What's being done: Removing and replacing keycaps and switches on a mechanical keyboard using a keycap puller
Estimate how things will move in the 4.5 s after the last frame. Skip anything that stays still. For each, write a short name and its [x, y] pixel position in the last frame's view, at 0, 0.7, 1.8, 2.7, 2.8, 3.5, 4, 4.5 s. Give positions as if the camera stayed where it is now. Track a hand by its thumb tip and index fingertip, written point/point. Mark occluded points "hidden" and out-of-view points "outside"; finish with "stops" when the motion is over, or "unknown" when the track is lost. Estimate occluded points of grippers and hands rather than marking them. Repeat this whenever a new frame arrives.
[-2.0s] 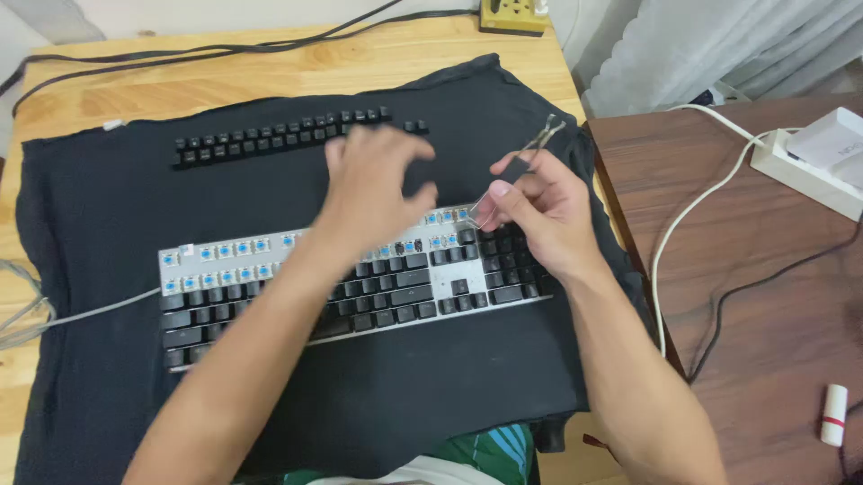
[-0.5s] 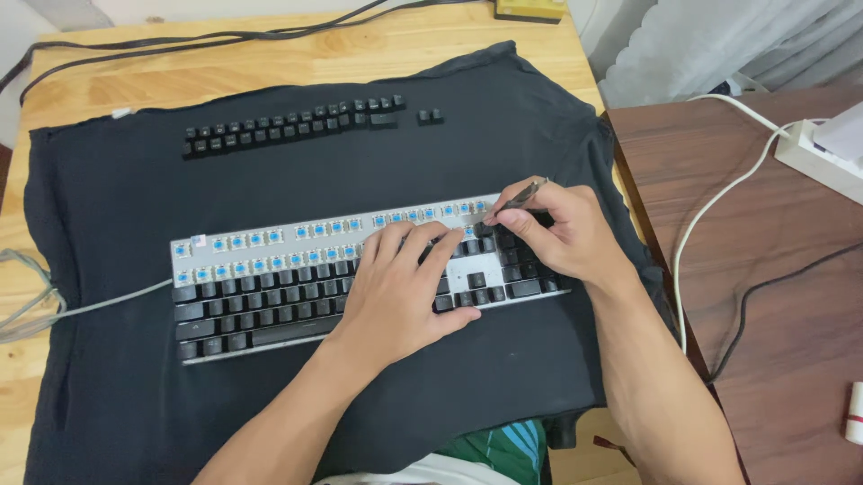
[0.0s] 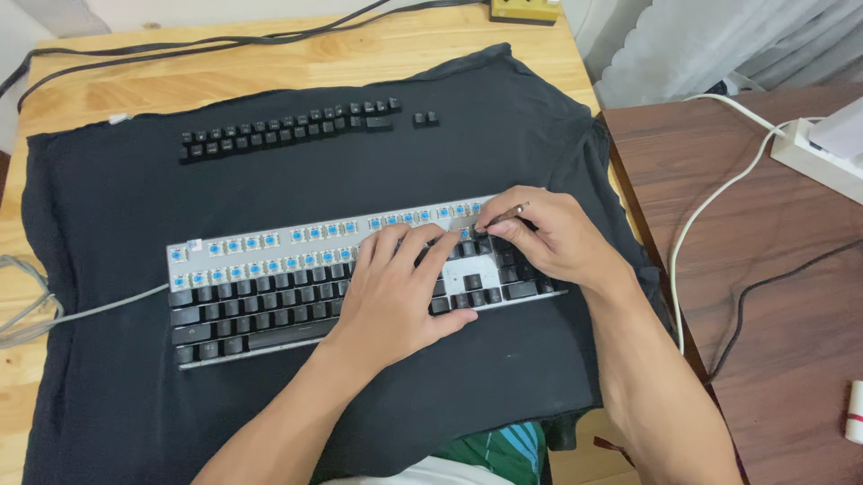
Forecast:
wire keycap puller with black handle: [506, 216] [501, 212] [502, 213] [481, 225] [481, 218] [472, 206] [472, 207] [473, 199]
black keycap: [479, 232] [479, 232] [479, 232] [449, 249] [454, 250] [459, 253] stops
left hand: [465, 312]/[456, 236] [467, 312]/[459, 236] [469, 311]/[462, 238] [460, 260]/[444, 221] [459, 261]/[443, 221] [466, 264]/[439, 236] [474, 270]/[437, 233] [473, 266]/[464, 238]
right hand: [491, 219]/[476, 222] [484, 218]/[479, 216] [484, 216]/[484, 220] [458, 226]/[452, 227] [461, 229]/[455, 228] [460, 227]/[467, 235] [459, 231]/[461, 239] [461, 223]/[461, 228]

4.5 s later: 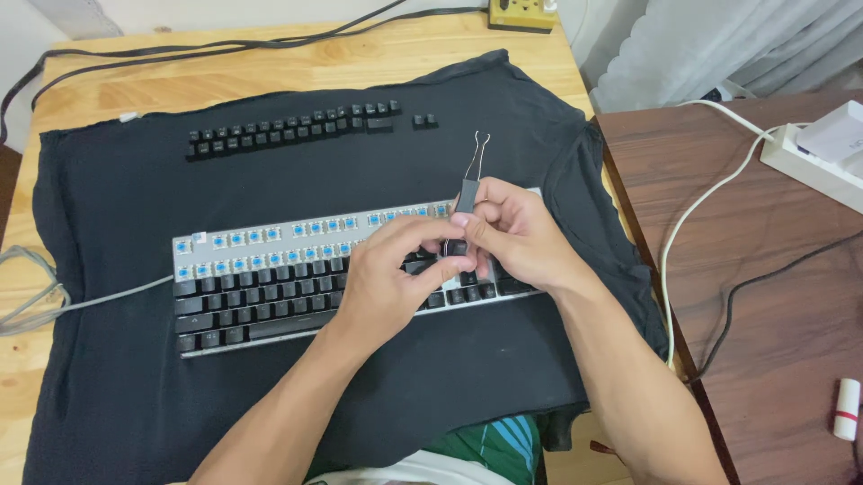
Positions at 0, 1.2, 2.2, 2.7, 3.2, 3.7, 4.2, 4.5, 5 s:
wire keycap puller with black handle: [468, 195] [496, 171] [518, 157] [514, 158] [558, 133] [545, 146] [551, 187] [543, 193] [517, 219]
black keycap: [456, 248] [483, 219] [453, 144] [442, 117] stops
left hand: [468, 259]/[459, 231] [487, 225]/[487, 208] [458, 122]/[448, 110] [440, 123]/[446, 98] [446, 127]/[448, 93] [497, 252]/[487, 207] [493, 255]/[487, 219] stops
right hand: [457, 217]/[457, 223] [486, 192]/[492, 190] [499, 176]/[525, 184] [495, 179]/[519, 187] [550, 136]/[544, 139] [530, 150]/[530, 143] [530, 195]/[530, 189] [525, 197]/[522, 194] [504, 216]/[494, 219]

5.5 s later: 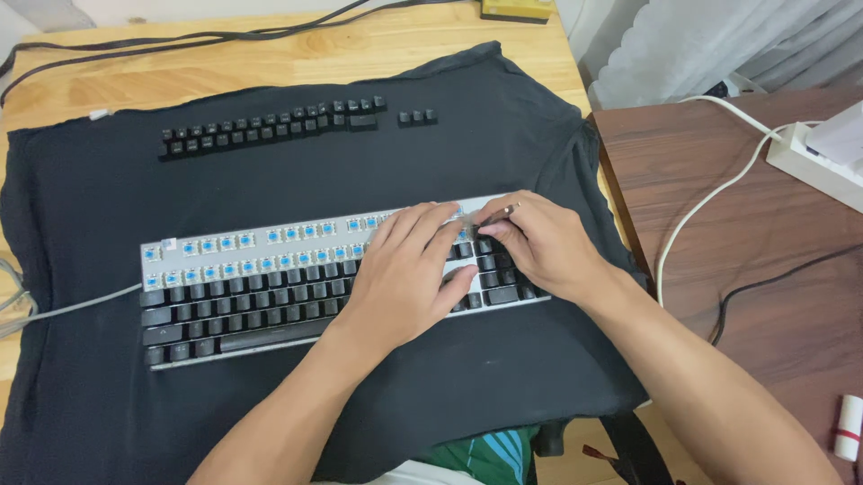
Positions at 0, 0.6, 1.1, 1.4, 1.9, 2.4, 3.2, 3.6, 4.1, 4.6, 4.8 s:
wire keycap puller with black handle: [498, 216] [522, 215] [498, 225] [491, 227] [493, 200] [527, 171] [569, 142] [562, 142] [559, 142] [571, 142] [584, 150]
black keycap: [480, 232] [479, 227] [463, 244] [462, 243] [473, 249] [473, 257] [460, 124] [438, 110] [437, 111] [445, 111] [449, 111]
left hand: [473, 267]/[460, 224] [473, 264]/[459, 225] [467, 254]/[463, 217] [466, 253]/[457, 209] [471, 258]/[475, 229] [471, 261]/[477, 246] [458, 134]/[458, 118] [448, 115]/[444, 109] [443, 118]/[439, 106] [457, 144]/[450, 117] [480, 236]/[474, 200]
right hand: [484, 221]/[480, 222] [490, 213]/[492, 217] [478, 222]/[471, 220] [476, 230]/[471, 224] [481, 221]/[479, 227] [508, 190]/[508, 179] [551, 158]/[552, 152] [547, 157]/[547, 158] [545, 160]/[543, 153] [551, 155]/[552, 149] [563, 159]/[562, 151]

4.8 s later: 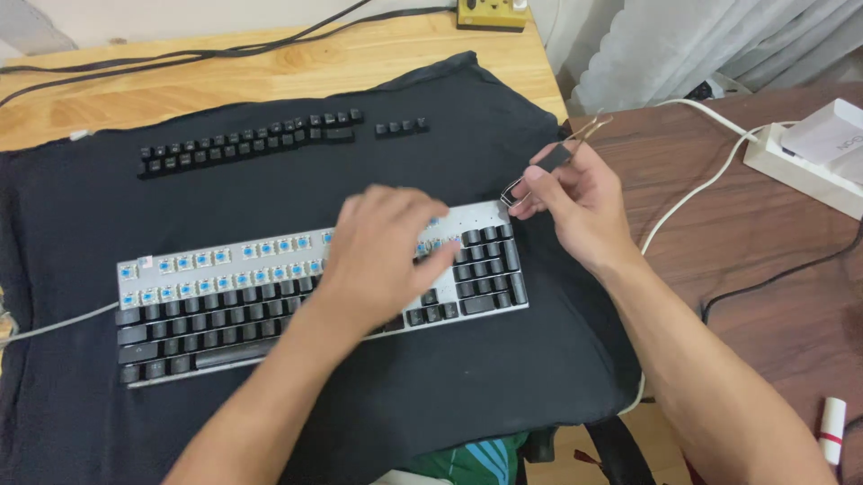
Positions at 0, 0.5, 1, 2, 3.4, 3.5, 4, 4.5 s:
wire keycap puller with black handle: [552, 160] [503, 199] [476, 234] [486, 232] [470, 242] [468, 241] [481, 213] [513, 192]
black keycap: [471, 237] [471, 237] [471, 237] [471, 237] [444, 261] [445, 263] [458, 267] [455, 266]
left hand: [450, 248]/[444, 213] [454, 276]/[447, 248] [452, 280]/[445, 249] [453, 279]/[445, 247] [451, 269]/[447, 239] [455, 270]/[446, 242] [458, 271]/[458, 252] [460, 273]/[457, 253]
right hand: [531, 170]/[531, 161] [488, 208]/[481, 203] [472, 235]/[459, 233] [471, 229]/[461, 230] [449, 246]/[444, 246] [453, 243]/[447, 249] [465, 230]/[457, 230] [489, 208]/[491, 196]

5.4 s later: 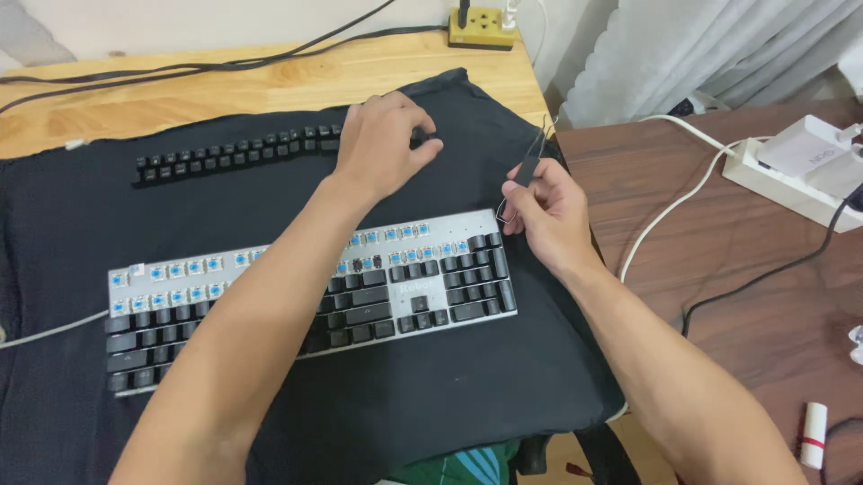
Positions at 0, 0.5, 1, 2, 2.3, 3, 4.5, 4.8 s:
wire keycap puller with black handle: [526, 170] [519, 170] [518, 172] [536, 188] [527, 193] [511, 209] [491, 225] [489, 225]
left hand: [432, 144]/[431, 133] [433, 137]/[424, 127] [424, 139]/[422, 127] [489, 275]/[479, 232] [484, 278]/[475, 235] [470, 269]/[461, 230] stops
right hand: [509, 186]/[508, 179] [503, 185]/[504, 182] [502, 186]/[501, 180] [512, 196]/[511, 190] [507, 200]/[499, 198] [490, 212]/[484, 216] [477, 233]/[470, 232] [478, 229]/[470, 230]

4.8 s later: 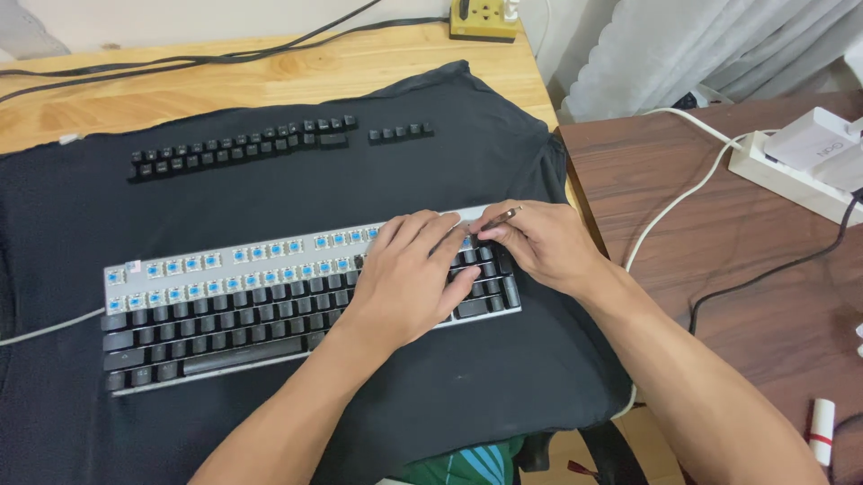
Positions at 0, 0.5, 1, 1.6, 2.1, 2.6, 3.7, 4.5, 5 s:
wire keycap puller with black handle: [495, 221] [535, 194] [492, 222] [496, 205] [505, 189] [555, 158] [541, 163] [539, 158] [545, 180]
black keycap: [479, 237] [497, 221] [464, 243] [469, 245] [472, 247] [458, 210] [436, 124] [443, 127] [443, 127]
left hand: [474, 268]/[465, 231] [475, 269]/[466, 233] [473, 253]/[464, 223] [478, 258]/[469, 224] [472, 250]/[475, 231] [461, 219]/[459, 201] [438, 127]/[437, 119] [455, 135]/[452, 107] [497, 267]/[479, 224]
right hand: [484, 226]/[476, 227] [510, 196]/[505, 201] [470, 223]/[464, 225] [480, 217]/[476, 222] [483, 204]/[475, 202] [535, 166]/[530, 166] [520, 176]/[521, 184] [531, 166]/[520, 181] [531, 188]/[520, 191]

